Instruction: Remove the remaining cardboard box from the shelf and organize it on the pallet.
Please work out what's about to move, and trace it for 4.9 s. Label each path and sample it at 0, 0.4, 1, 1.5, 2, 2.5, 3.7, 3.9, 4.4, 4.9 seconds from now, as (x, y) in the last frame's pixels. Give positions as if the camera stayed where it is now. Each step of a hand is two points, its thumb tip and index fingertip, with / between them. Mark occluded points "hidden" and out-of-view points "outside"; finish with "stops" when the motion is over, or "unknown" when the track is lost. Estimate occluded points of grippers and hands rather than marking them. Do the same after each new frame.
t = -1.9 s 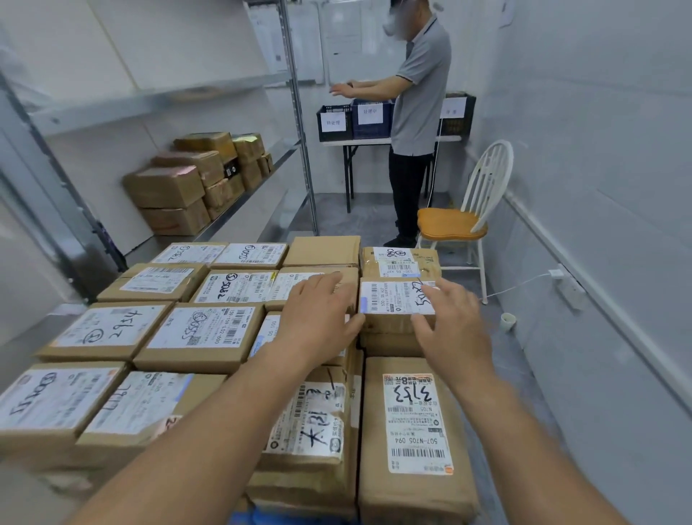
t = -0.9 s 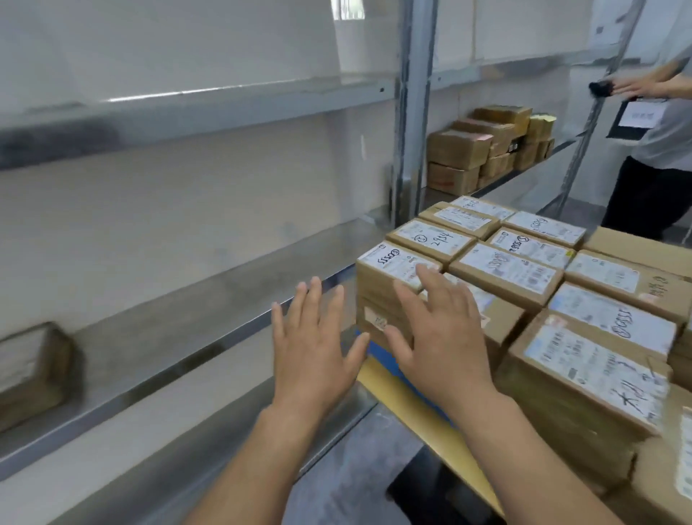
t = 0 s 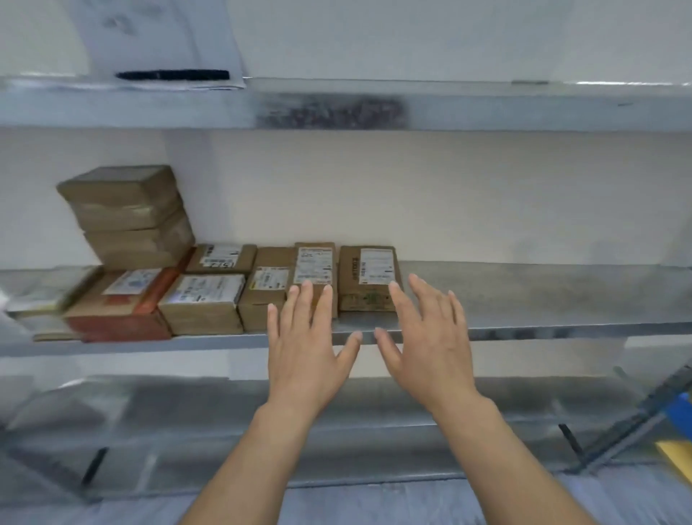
brown cardboard box with blue-tabbed white label: (122, 197) (122, 197) (122, 197) (122, 197) (122, 197) (123, 194) (261, 270) (327, 301) (533, 374) outside
left hand: (360, 330)/(325, 278) (242, 331)/(195, 288) (182, 291)/(137, 257) (123, 249)/(78, 222) (64, 182)/(38, 172) (65, 179)/(76, 180) (204, 294)/(197, 249) (271, 322)/(267, 277) (465, 391)/(475, 339) outside
right hand: (383, 327)/(398, 291) (262, 332)/(274, 290) (204, 297)/(212, 259) (170, 236)/(184, 205) (127, 186)/(162, 186) (126, 176)/(147, 185) (265, 306)/(274, 260) (336, 345)/(351, 299) (564, 452)/(623, 412) outside

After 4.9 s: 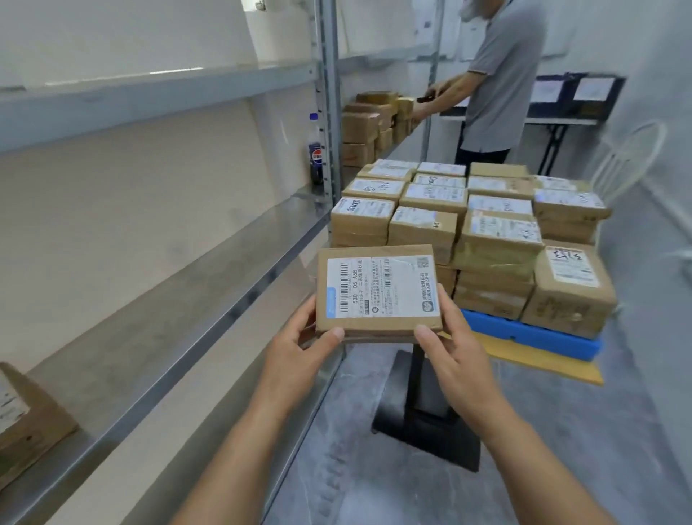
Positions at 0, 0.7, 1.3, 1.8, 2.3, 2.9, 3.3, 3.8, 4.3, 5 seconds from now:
brown cardboard box with blue-tabbed white label: (378, 292) (504, 186) (613, 189) (582, 224) (567, 231) (570, 228) (557, 225) stops
left hand: (340, 330)/(334, 288) (460, 189)/(461, 166) (574, 178)/(577, 171) (569, 212)/(556, 202) (549, 216)/(539, 210) (560, 200)/(548, 188) (527, 201)/(508, 195) (416, 253)/(387, 251) (270, 335)/(221, 334) outside
right hand: (415, 326)/(433, 279) (532, 207)/(560, 176) (653, 203)/(671, 181) (619, 231)/(633, 217) (606, 232)/(612, 218) (607, 217)/(628, 202) (532, 214)/(537, 199) (429, 251)/(426, 219) (277, 329)/(271, 281) outside

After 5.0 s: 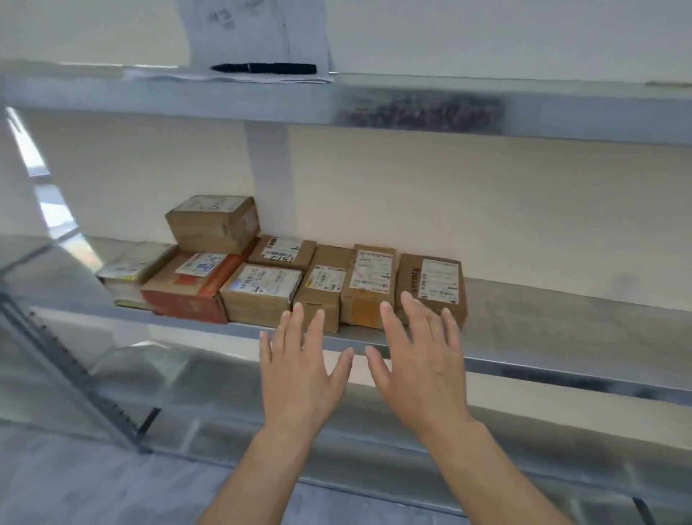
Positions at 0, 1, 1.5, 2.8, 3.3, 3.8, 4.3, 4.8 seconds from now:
brown cardboard box with red-tabbed label marked 0555: (213, 223) (213, 223) (213, 223) (325, 243) (502, 362) outside outside hidden
left hand: (351, 347)/(319, 318) (221, 244)/(194, 233) (177, 200)/(164, 203) (269, 259)/(270, 218) (440, 384)/(445, 321) outside outside unknown
right hand: (375, 346)/(392, 317) (251, 246)/(265, 224) (220, 204)/(244, 215) (325, 277)/(356, 242) (522, 433)/(576, 392) outside outside unknown

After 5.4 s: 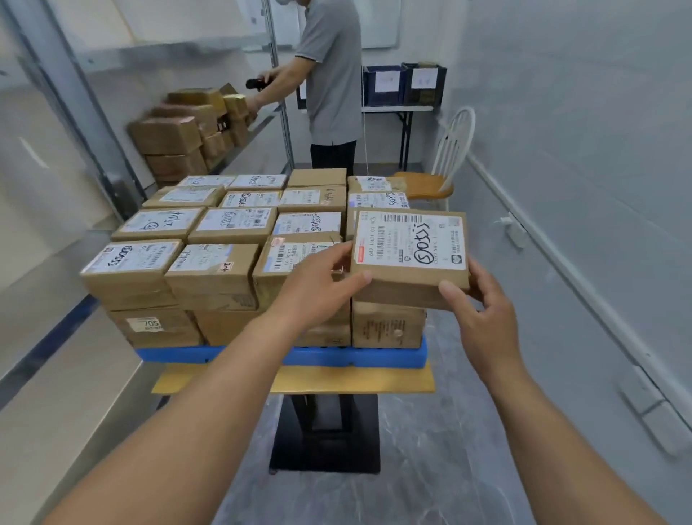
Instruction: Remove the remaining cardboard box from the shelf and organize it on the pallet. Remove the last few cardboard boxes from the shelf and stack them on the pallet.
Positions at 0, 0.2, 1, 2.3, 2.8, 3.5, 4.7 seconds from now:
brown cardboard box with red-tabbed label marked 0555: (410, 254) (402, 251) (387, 266) (381, 268) (381, 268) hidden hidden
left hand: (369, 270)/(365, 238) (369, 262)/(358, 236) (359, 274)/(350, 250) (297, 324)/(287, 308) (103, 488)/(89, 473) unknown
right hand: (443, 283)/(458, 250) (431, 270)/(439, 245) (419, 280)/(422, 257) (319, 312)/(310, 301) (138, 439)/(142, 421) unknown

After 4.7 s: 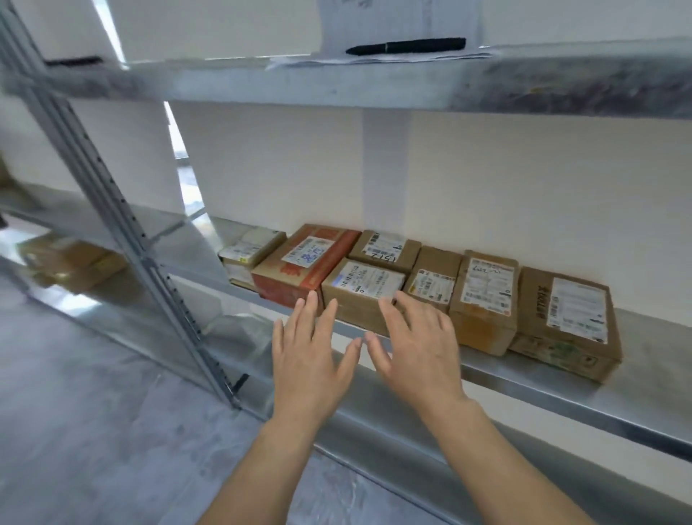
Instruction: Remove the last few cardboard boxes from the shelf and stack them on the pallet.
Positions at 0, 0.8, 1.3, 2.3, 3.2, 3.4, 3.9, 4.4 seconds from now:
small taped box with white label and yellow mark: (251, 254) (251, 254) (250, 249) (202, 230) (351, 270) (430, 308) (658, 423) outside
left hand: (358, 337)/(331, 301) (238, 267)/(225, 240) (231, 242)/(236, 241) (188, 260)/(183, 221) (326, 314)/(321, 249) (395, 355)/(394, 280) (587, 468)/(601, 366) outside
right hand: (374, 329)/(387, 306) (258, 271)/(283, 268) (251, 253)/(273, 263) (198, 255)/(225, 221) (337, 315)/(392, 267) (408, 357)/(478, 309) (609, 488)/outside outside

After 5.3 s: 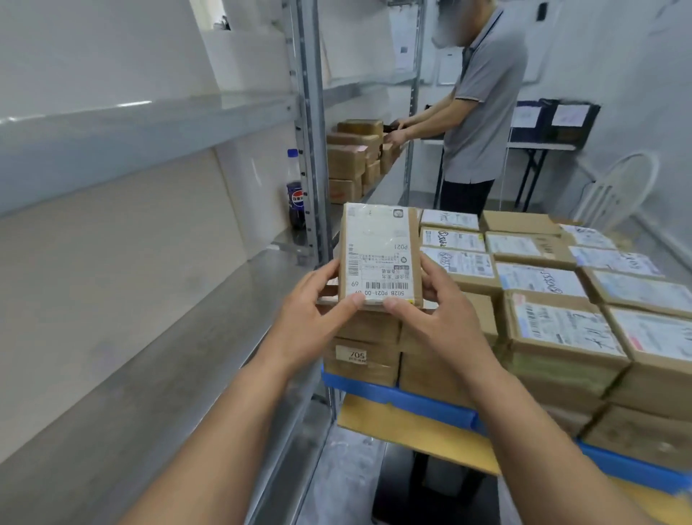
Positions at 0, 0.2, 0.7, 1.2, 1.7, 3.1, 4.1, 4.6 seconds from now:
small taped box with white label and yellow mark: (379, 255) (419, 232) (399, 237) (398, 236) (400, 199) (390, 188) (391, 186) (398, 187)
left hand: (362, 293)/(346, 251) (399, 262)/(391, 229) (375, 235)/(367, 222) (404, 259)/(353, 237) (384, 219)/(365, 181) (374, 203)/(377, 191) (372, 209)/(373, 188) (352, 248)/(334, 226)
right hand: (385, 299)/(404, 247) (417, 266)/(433, 225) (422, 242)/(427, 232) (425, 226)/(416, 222) (421, 209)/(417, 204) (418, 204)/(415, 187) (416, 207)/(421, 200) (374, 257)/(377, 242)

